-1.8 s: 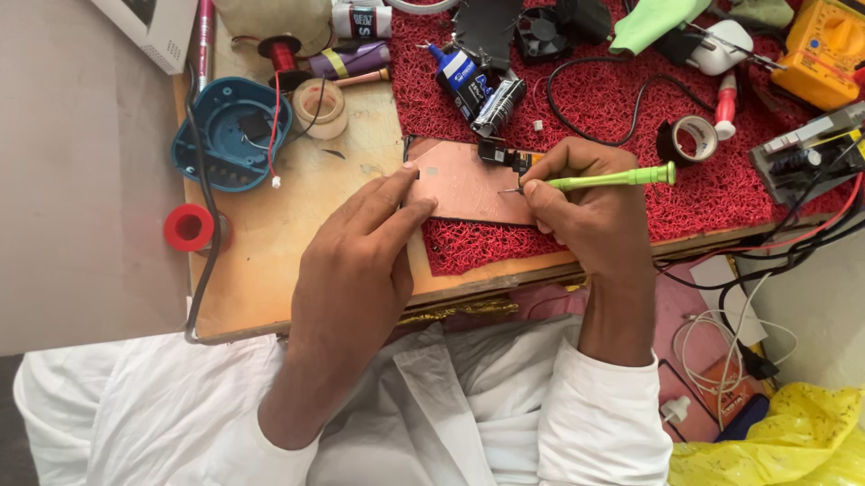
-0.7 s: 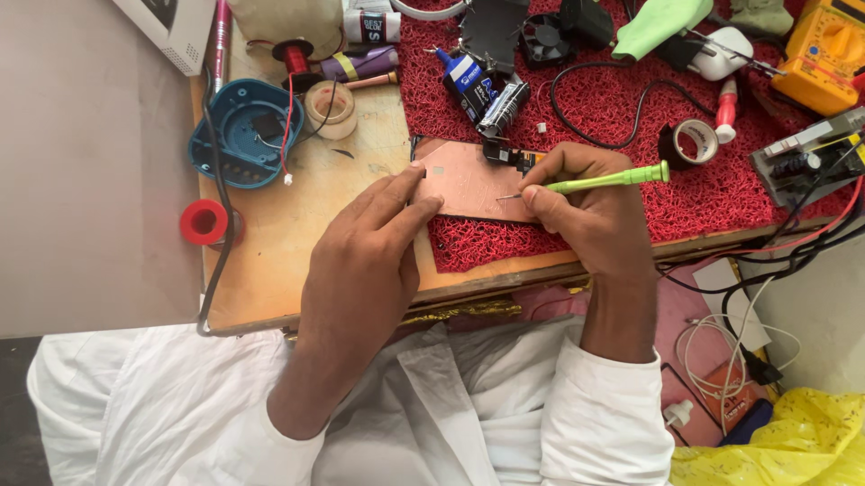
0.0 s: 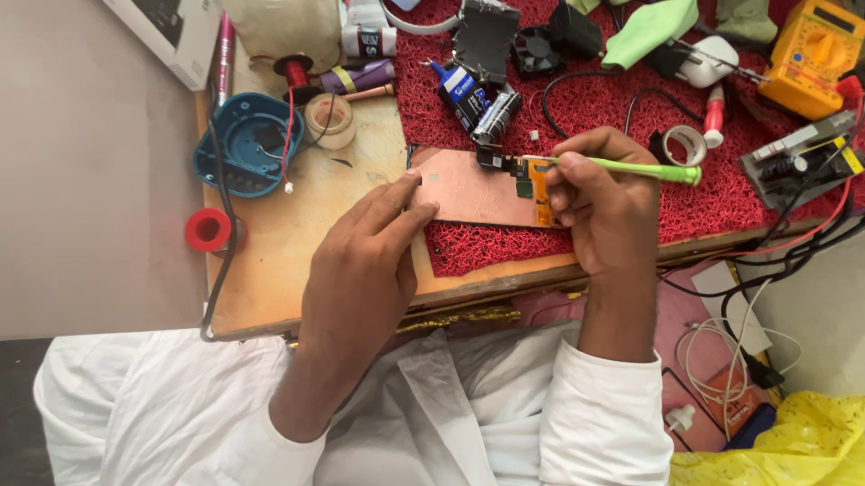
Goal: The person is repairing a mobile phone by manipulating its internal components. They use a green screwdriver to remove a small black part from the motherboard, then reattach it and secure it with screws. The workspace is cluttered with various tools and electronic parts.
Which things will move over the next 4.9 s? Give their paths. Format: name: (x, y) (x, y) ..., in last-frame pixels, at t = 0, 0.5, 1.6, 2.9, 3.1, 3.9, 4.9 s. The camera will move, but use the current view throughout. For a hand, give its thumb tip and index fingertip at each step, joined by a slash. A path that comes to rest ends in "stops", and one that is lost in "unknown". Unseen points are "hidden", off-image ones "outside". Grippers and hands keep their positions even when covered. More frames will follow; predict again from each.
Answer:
green precision screwdriver: (622, 167) (633, 178) (661, 123) (634, 130) stops
copper-backed phone display panel: (481, 188) (501, 210) (490, 145) (497, 149) (484, 149) (468, 176) (447, 180)
left hand: (399, 245)/(428, 206) (421, 272)/(446, 223) (409, 196)/(418, 164) (418, 198)/(427, 162) (414, 189)/(412, 151) (432, 210)/(429, 169) (398, 207)/(387, 179)
right hand: (566, 154)/(563, 149) (609, 168)/(591, 159) (679, 84)/(677, 83) (561, 203)/(588, 92) (555, 203)/(578, 93) (543, 173)/(538, 124) (530, 218)/(522, 155)

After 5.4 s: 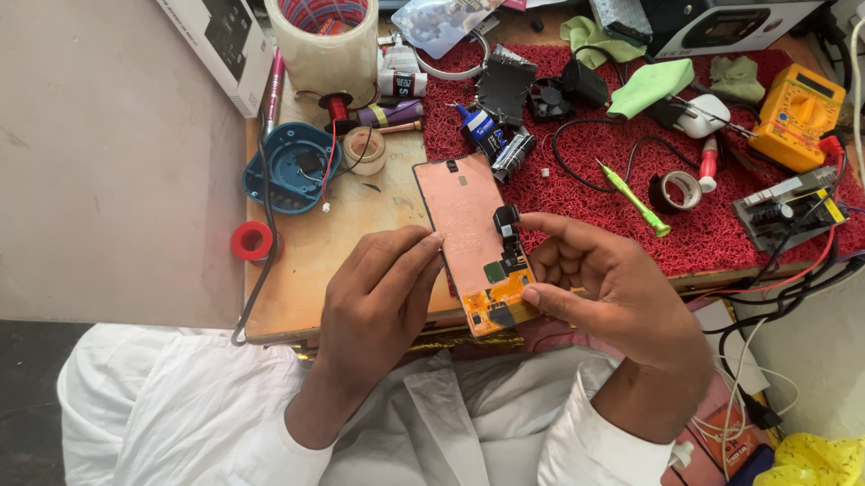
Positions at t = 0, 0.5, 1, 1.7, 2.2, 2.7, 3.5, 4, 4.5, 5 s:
left hand: (436, 260)/(433, 237) (425, 283)/(442, 253) (425, 288)/(444, 250) (425, 286)/(443, 251) (425, 287)/(444, 249) (424, 287)/(443, 249) (424, 286)/(443, 248) (426, 285)/(442, 251) (426, 286)/(443, 252) (420, 283)/(443, 240)
right hand: (532, 295)/(516, 222) (512, 290)/(506, 253) (511, 280)/(513, 236) (509, 277)/(507, 259) (504, 275)/(512, 245) (505, 276)/(499, 246) (507, 238)/(495, 234) (511, 245)/(503, 243) (508, 240)/(504, 240) (510, 236)/(505, 239)

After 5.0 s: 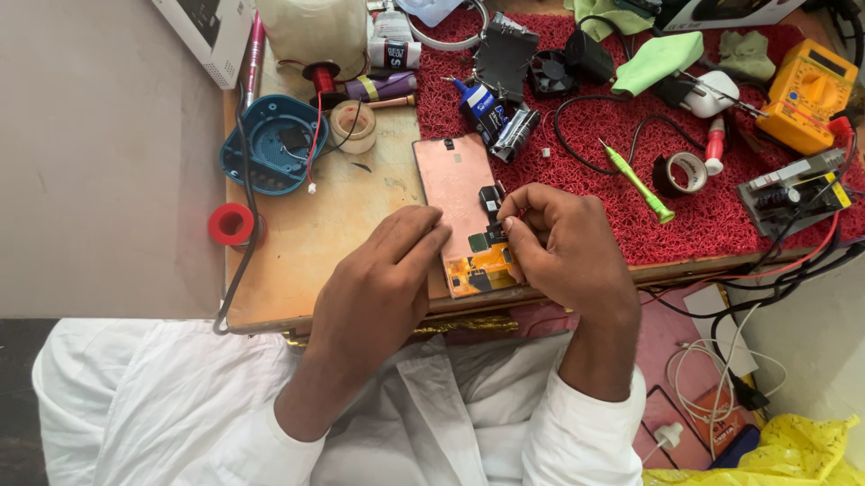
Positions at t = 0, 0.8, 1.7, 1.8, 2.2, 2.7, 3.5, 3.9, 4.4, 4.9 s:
copper-backed phone display panel: (468, 216) (455, 176) (426, 143) (425, 140) (418, 126) (427, 148) (430, 145) (434, 149) stops
blue and black glue tube: (493, 119) (493, 119) (493, 119) (493, 119) (493, 119) (512, 65) (506, 73) stops
left hand: (415, 270)/(440, 225) (479, 277)/(432, 158) (426, 195)/(404, 127) (423, 190)/(403, 132) (402, 180)/(387, 132) (407, 185)/(398, 143) (416, 197)/(405, 140) (419, 199)/(410, 142) (424, 198)/(414, 151) (421, 189)/(412, 153)
right hand: (509, 221)/(504, 224) (490, 196)/(485, 191) (460, 185)/(464, 163) (459, 193)/(462, 162) (473, 177)/(477, 140) (484, 155)/(504, 108) (477, 192)/(485, 157) (468, 187)/(478, 164) (481, 184)/(484, 175) (487, 173)/(482, 168)

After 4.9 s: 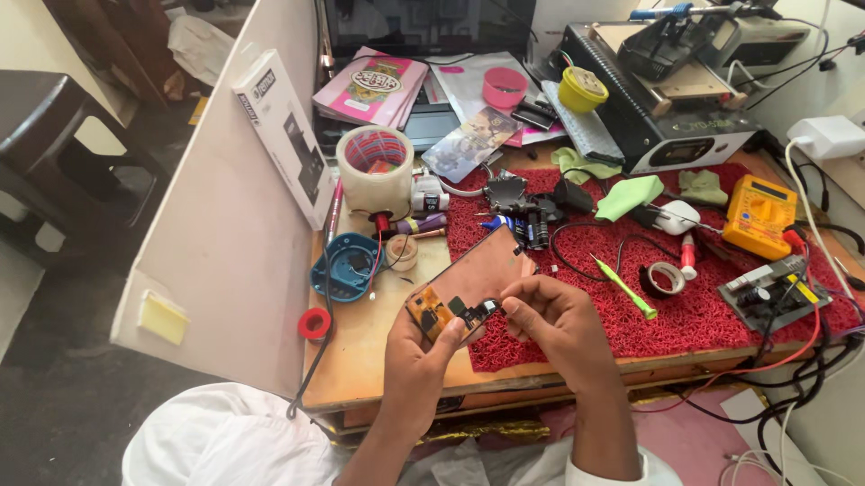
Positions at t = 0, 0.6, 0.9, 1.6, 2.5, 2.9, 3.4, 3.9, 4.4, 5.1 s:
copper-backed phone display panel: (470, 288) (472, 287) (478, 300) (482, 322) stops
right hand: (509, 304)/(505, 299) (500, 323)/(499, 308) (493, 334)/(476, 306) (487, 351)/(477, 334) stops

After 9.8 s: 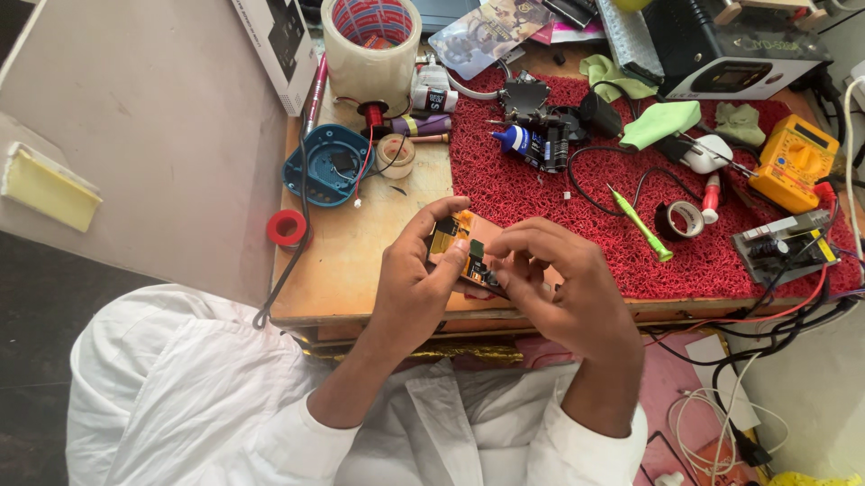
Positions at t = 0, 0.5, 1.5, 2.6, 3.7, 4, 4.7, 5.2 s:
left hand: (464, 242)/(467, 203) (464, 243)/(466, 202) (461, 243)/(467, 203) (463, 244)/(466, 202) (463, 249)/(468, 201) (462, 245)/(468, 195) (463, 244)/(438, 181) (464, 245)/(432, 176)
right hand: (502, 273)/(492, 255) (492, 268)/(500, 262) (497, 275)/(491, 261) (492, 283)/(491, 264) (486, 288)/(487, 275) (486, 286)/(488, 277) (492, 276)/(494, 259) (489, 271)/(497, 257)

